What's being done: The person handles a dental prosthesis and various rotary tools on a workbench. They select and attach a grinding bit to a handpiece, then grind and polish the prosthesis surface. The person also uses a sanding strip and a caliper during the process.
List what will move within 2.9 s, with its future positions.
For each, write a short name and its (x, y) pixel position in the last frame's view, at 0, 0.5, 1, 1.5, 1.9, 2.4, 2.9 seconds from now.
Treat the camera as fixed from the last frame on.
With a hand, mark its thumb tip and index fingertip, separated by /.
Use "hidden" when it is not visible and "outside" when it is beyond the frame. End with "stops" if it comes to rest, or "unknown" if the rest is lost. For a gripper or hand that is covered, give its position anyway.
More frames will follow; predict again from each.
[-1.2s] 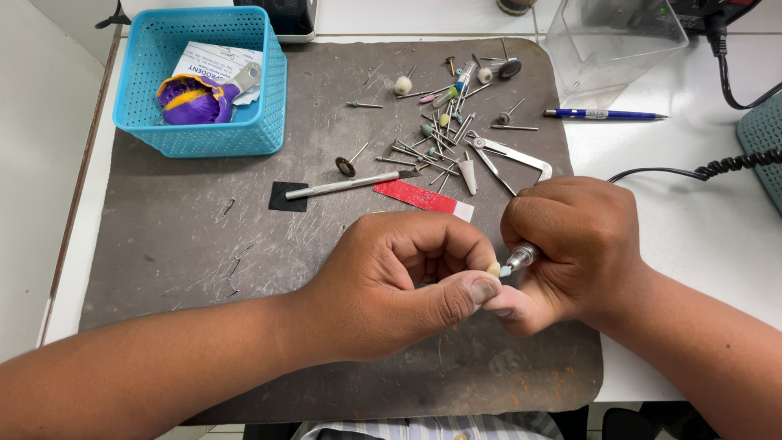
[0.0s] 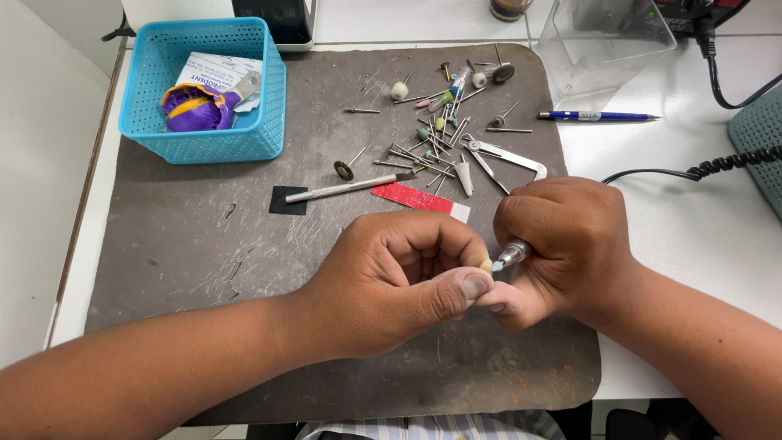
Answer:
silver rotary handpiece with pale blue bit: (513, 253) (511, 253) (511, 248) (509, 251) (510, 248) (520, 238) (522, 250)
left hand: (474, 286)/(479, 283) (473, 282)/(477, 283) (471, 281)/(477, 282) (472, 279)/(479, 280) (473, 278)/(477, 280) (471, 279)/(476, 280) (484, 299)/(475, 290)

